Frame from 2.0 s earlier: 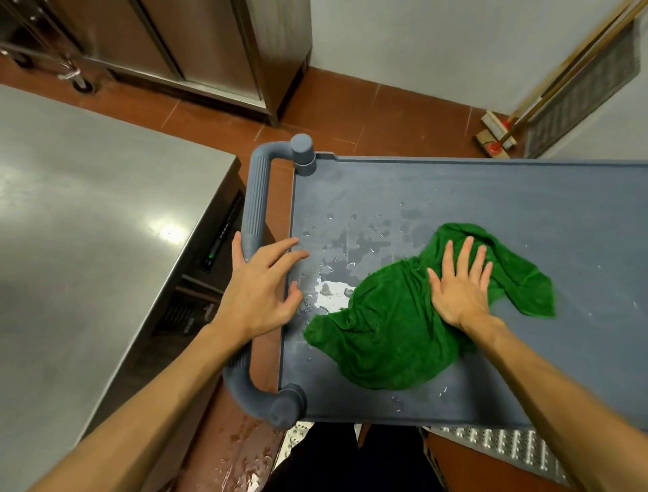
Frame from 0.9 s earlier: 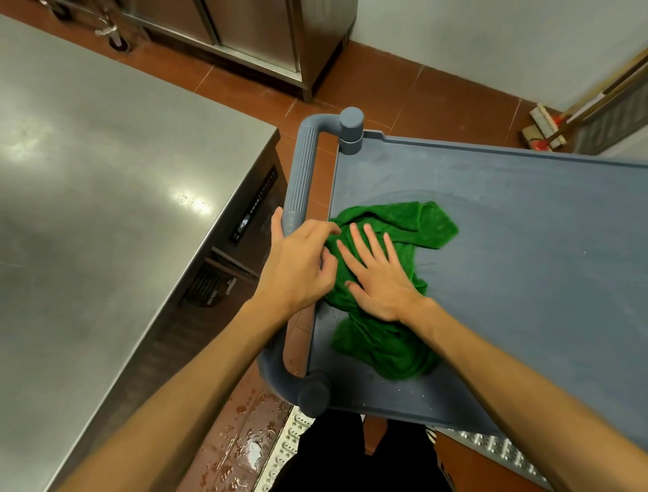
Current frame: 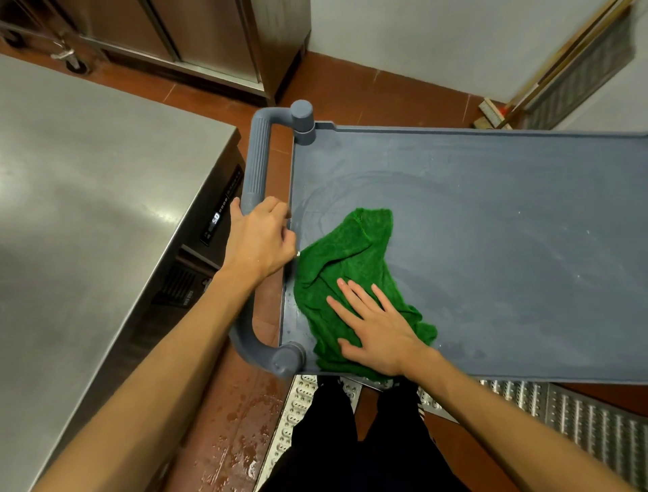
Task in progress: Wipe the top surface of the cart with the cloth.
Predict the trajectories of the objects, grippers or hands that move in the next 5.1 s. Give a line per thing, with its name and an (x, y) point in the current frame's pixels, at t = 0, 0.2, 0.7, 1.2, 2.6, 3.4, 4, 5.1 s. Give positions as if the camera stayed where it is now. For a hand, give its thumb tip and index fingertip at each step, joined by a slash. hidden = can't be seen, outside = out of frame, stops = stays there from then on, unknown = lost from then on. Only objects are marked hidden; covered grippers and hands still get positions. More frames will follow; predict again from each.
green cloth: (349, 289) (363, 291) (436, 315) (448, 315) (345, 291) (336, 271) (336, 248) (336, 300)
left hand: (284, 230)/(283, 226) (284, 231)/(282, 227) (285, 230)/(284, 226) (285, 230)/(290, 220) (287, 229)/(288, 194) (288, 244)/(300, 206) (277, 223)/(296, 220) (267, 236)/(290, 220)
right hand: (340, 339)/(331, 294) (363, 332)/(355, 289) (472, 327)/(466, 284) (505, 310)/(494, 287) (302, 297)/(318, 250) (304, 218)/(308, 187) (298, 189)/(309, 167) (330, 345)/(335, 344)

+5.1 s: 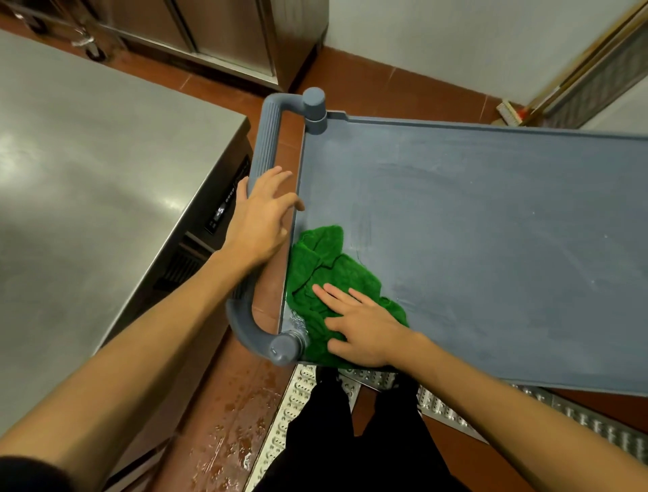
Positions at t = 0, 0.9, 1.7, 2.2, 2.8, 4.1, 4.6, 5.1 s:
green cloth: (336, 294) (455, 320) (474, 323) (427, 308) (325, 311) (402, 339) (514, 346) (557, 343)
left hand: (269, 225)/(294, 210) (270, 225)/(290, 213) (294, 288)/(296, 283) (294, 282)/(301, 269) (294, 274)/(303, 257) (277, 273)/(287, 267) (277, 274)/(279, 265) (412, 295)/(398, 272)
right hand: (328, 339)/(333, 339) (481, 340)/(488, 348) (502, 364)/(511, 305) (421, 368)/(428, 294) (321, 357)/(289, 305) (444, 361)/(393, 350) (576, 370)/(519, 351) (602, 374)/(561, 331)

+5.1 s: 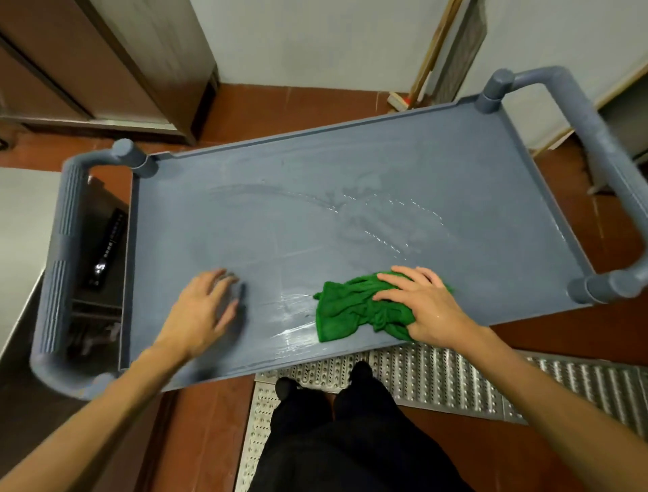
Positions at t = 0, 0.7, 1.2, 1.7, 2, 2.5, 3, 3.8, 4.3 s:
green cloth: (375, 306) (336, 303) (274, 305) (308, 285) (338, 273) (437, 235) (492, 240) (424, 288) (449, 278)
left hand: (233, 301)/(230, 283) (292, 345)/(245, 294) (288, 349)/(240, 297) (323, 321)/(269, 268) (374, 301)/(315, 252) (427, 285)/(365, 236) (427, 294)/(388, 263) (380, 299)/(391, 256) (394, 315)/(396, 249)
right hand: (413, 323)/(375, 295) (322, 338)/(323, 298) (253, 344)/(249, 306) (299, 316)/(287, 285) (363, 288)/(352, 257) (460, 255)/(457, 223) (509, 260)/(520, 236) (384, 321)/(391, 294) (444, 313)/(447, 285)

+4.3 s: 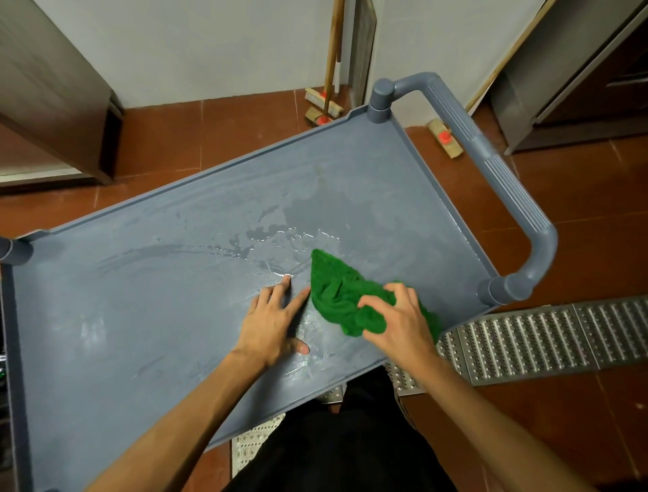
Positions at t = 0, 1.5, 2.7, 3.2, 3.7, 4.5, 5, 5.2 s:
green cloth: (362, 301) (402, 222) (205, 295) (253, 272) (266, 274) (156, 315) (85, 267) (78, 260)
left hand: (314, 353)/(306, 282) (296, 341)/(242, 313) (273, 340)/(246, 315) (202, 364)/(157, 355) (177, 366)/(90, 364) (176, 363)/(88, 366) (182, 362)/(93, 362) (182, 359)/(93, 359)
right hand: (363, 337)/(361, 309) (377, 200)/(396, 186) (169, 330)/(162, 292) (274, 267)/(271, 243) (301, 306)/(274, 258) (174, 345)/(153, 310) (87, 294)/(86, 254) (77, 286)/(78, 247)

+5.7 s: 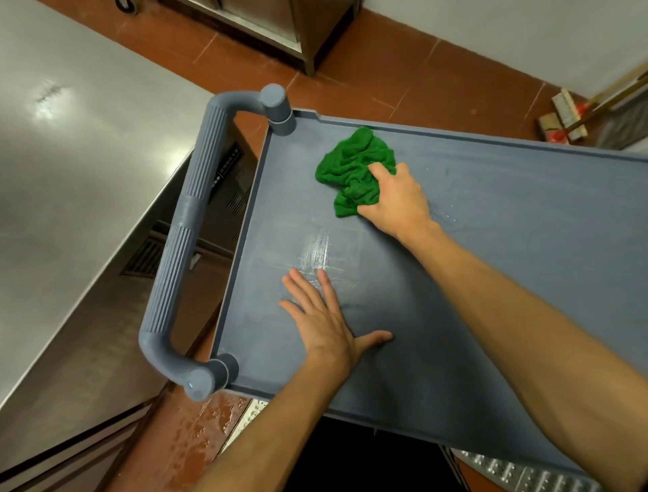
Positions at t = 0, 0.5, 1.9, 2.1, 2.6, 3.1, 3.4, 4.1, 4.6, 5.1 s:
green cloth: (356, 172) (449, 198) (636, 264) (624, 249) (621, 201) (625, 167) (637, 195) (641, 327) (647, 272) outside
left hand: (391, 328)/(314, 270) (395, 327)/(316, 269) (595, 377)/(586, 275) (589, 371)/(585, 275) (580, 348)/(577, 256) (577, 344)/(575, 254) (584, 345)/(576, 253) (590, 350)/(580, 254) (588, 346)/(578, 256) (593, 344)/(577, 259)
right hand: (357, 205)/(370, 170) (468, 236)/(486, 202) (633, 310)/outside (628, 287)/(643, 253) (630, 212)/(642, 184) (644, 162)/outside (637, 219)/(637, 192) (628, 382)/(638, 351) outside outside

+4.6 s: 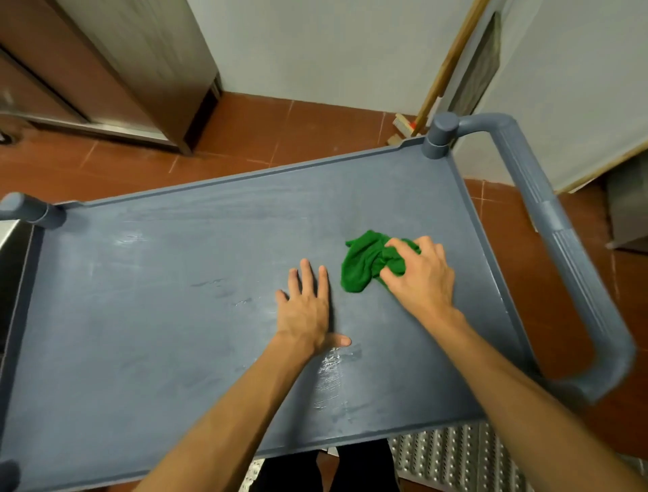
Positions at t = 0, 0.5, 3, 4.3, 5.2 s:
green cloth: (375, 260) (382, 193) (103, 220) (446, 228) (318, 281)
left hand: (350, 339)/(320, 263) (349, 336)/(321, 265) (180, 335)/(142, 273) (187, 344)/(153, 274) (128, 377)/(100, 300)
right hand: (384, 271)/(389, 248) (380, 194)/(403, 177) (110, 230)/(111, 212) (449, 240)/(467, 226) (290, 288)/(319, 276)

